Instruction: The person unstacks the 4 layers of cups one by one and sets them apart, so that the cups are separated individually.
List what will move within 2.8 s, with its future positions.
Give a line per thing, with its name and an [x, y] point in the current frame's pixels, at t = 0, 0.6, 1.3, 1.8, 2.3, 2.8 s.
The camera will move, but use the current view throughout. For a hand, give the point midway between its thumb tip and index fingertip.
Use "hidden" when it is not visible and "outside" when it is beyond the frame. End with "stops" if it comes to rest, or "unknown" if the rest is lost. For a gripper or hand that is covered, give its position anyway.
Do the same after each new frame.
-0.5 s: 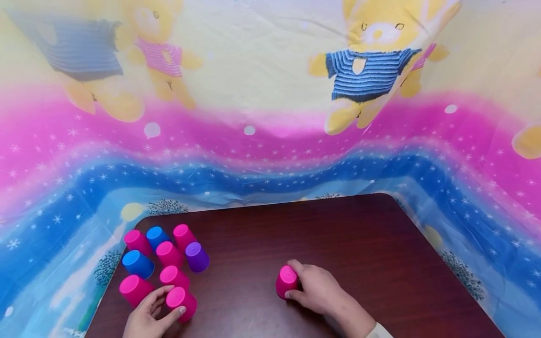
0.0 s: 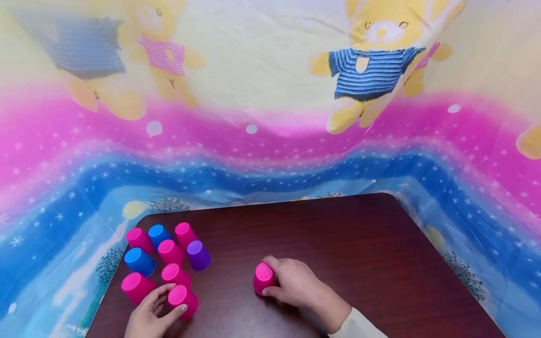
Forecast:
pink plastic cup: [264, 279] [237, 281] [215, 282] [206, 285] [208, 287] hidden
right hand: [265, 279] [237, 282] [213, 284] [206, 287] [207, 289] unknown

